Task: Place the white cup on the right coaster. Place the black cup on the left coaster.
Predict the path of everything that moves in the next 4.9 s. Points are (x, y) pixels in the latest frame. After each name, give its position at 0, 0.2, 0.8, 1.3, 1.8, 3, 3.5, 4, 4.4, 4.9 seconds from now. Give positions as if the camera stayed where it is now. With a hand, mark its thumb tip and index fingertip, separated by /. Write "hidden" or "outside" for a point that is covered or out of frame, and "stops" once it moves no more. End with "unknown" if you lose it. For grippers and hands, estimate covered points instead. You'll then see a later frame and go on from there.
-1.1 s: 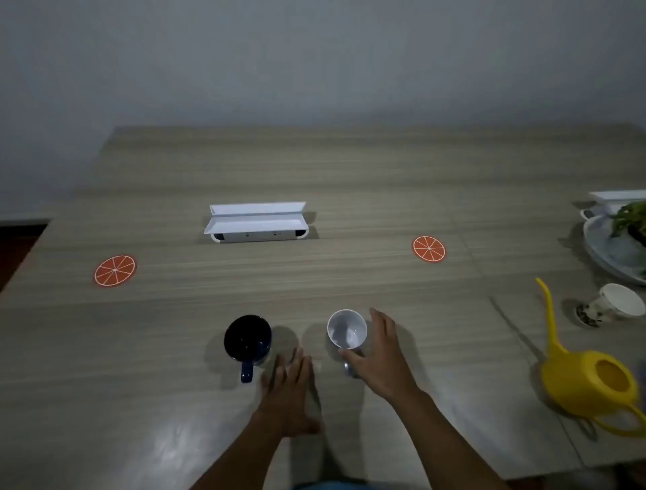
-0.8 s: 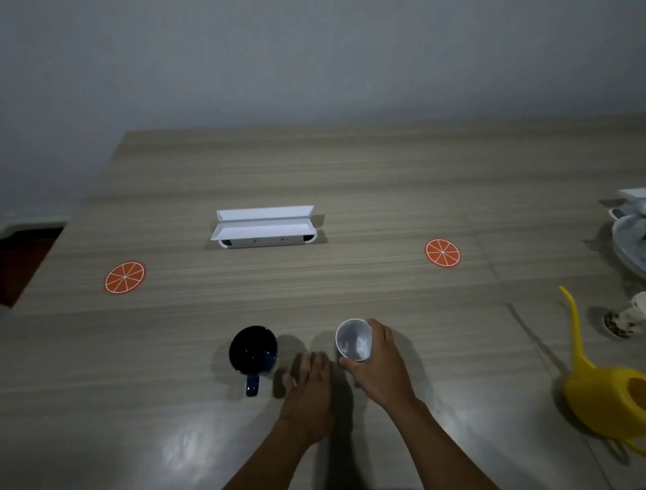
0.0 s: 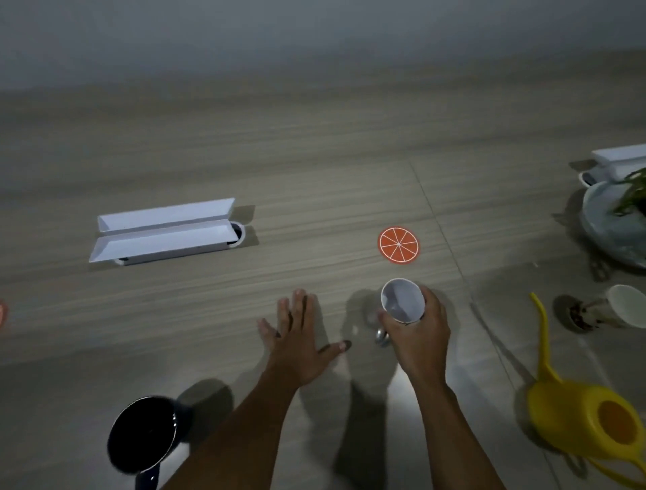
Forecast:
white cup: (400, 305) (408, 289) (408, 230) (410, 230) (409, 231) (409, 235) (409, 235) (409, 235) (409, 235) hidden
black cup: (148, 434) (148, 434) (148, 434) (148, 434) (148, 434) (148, 434) (168, 415) (131, 407) outside outside
left hand: (348, 340)/(308, 293) (346, 322)/(310, 290) (343, 322)/(309, 293) (344, 320)/(310, 291) (344, 323)/(309, 294) outside outside outside outside outside
right hand: (378, 313)/(414, 288) (386, 298)/(422, 273) (397, 238)/(429, 211) (400, 238)/(434, 209) (397, 238)/(430, 212) (278, 484)/(300, 431) outside/(238, 458) outside/(212, 445) (63, 460)/(109, 390) (58, 442)/(99, 379)

